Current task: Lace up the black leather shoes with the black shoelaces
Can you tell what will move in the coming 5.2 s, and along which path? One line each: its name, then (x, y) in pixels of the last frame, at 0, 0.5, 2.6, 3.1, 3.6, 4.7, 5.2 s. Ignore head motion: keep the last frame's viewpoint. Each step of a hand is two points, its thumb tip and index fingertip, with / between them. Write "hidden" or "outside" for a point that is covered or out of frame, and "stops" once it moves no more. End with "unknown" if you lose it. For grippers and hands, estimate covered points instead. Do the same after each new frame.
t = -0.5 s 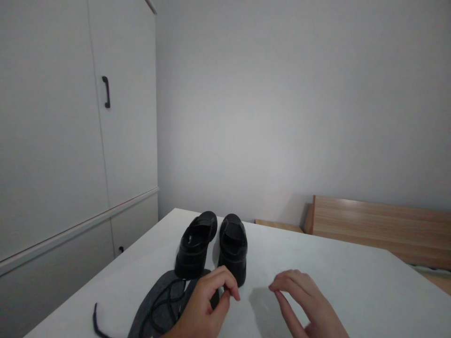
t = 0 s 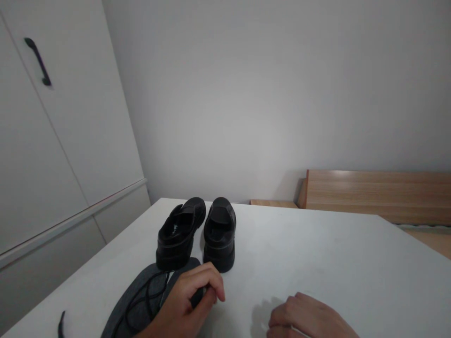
gray insole: (179, 275) (179, 275) (179, 275) (179, 275) (179, 275) (183, 335) outside
left hand: (217, 287)/(220, 310) (215, 288)/(220, 313) (219, 295)/(224, 320) (219, 296)/(224, 321) (219, 300)/(224, 323) (188, 266)/(201, 267) (201, 281)/(202, 278)

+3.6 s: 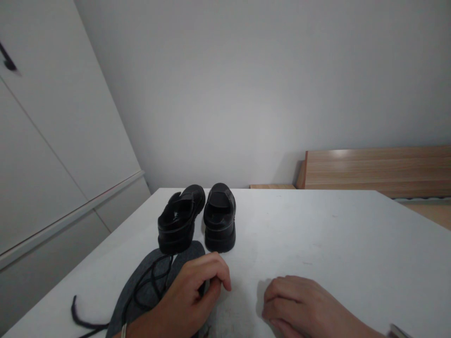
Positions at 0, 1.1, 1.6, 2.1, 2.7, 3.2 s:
black leather shoe: (220, 217) (211, 216) hidden hidden (302, 317) (276, 283)
gray insole: (182, 261) (185, 311) (181, 329) outside hidden outside
left hand: (220, 277)/(226, 297) (190, 249)/(203, 249) (203, 261)/(204, 258) (185, 247)/(186, 264) (301, 334)/(284, 271) (262, 246)/(270, 238)
right hand: (278, 315)/(267, 333) (206, 231)/(208, 225) unknown

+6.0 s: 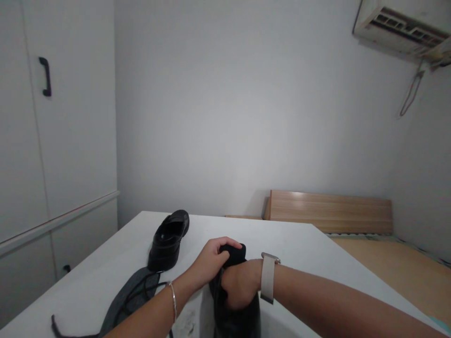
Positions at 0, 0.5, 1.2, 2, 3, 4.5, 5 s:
black leather shoe: (234, 308) (223, 296) (225, 289) (224, 281) stops
black shoelace: (144, 294) (144, 294) (162, 305) (261, 228) (271, 227) (248, 226) (239, 229)
left hand: (227, 261)/(242, 249) (229, 259)/(235, 250) (143, 319)/(157, 313) (235, 227)/(230, 232) (263, 231)/(254, 232) (175, 204)/(181, 208) (114, 199)/(127, 206)
right hand: (208, 292)/(213, 291) (234, 274)/(223, 243) (235, 270)/(228, 270) (259, 237)/(245, 246) (247, 239)/(243, 250) (308, 216)/(313, 219) (340, 223)/(341, 228)

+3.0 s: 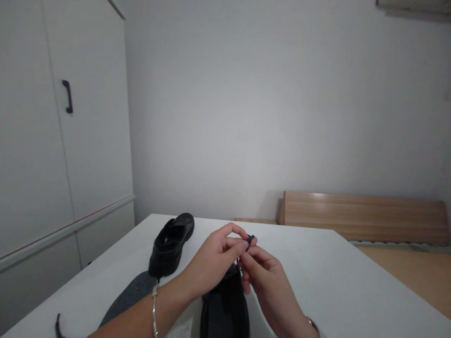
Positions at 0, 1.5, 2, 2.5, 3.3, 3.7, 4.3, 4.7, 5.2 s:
black shoelace: (248, 243) (239, 247) (233, 246) (225, 260) stops
left hand: (256, 243)/(249, 243) (165, 209)/(175, 213) (113, 204)/(125, 211) (160, 213)/(167, 218) (202, 275)/(204, 280) (204, 273)/(202, 279) (207, 270)/(204, 275) (208, 270)/(206, 277) (207, 269)/(210, 273)
right hand: (240, 250)/(238, 263) (321, 223)/(327, 227) (366, 232)/(368, 239) (283, 230)/(282, 233) (243, 270)/(239, 276) (245, 274)/(241, 277) (244, 271)/(240, 274) stops

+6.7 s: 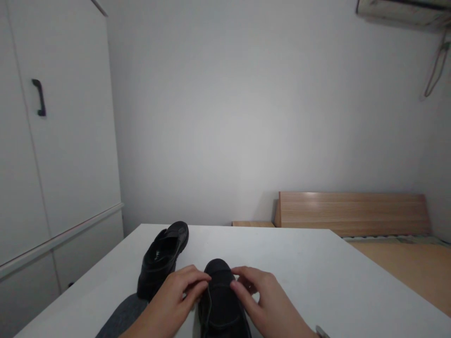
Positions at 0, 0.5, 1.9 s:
black shoelace: (224, 270) (182, 303) (220, 257)
left hand: (208, 282)/(214, 290) (205, 284)/(211, 296) (226, 240)/(216, 237)
right hand: (232, 282)/(226, 278) (233, 279)/(222, 283) (218, 246)/(216, 246)

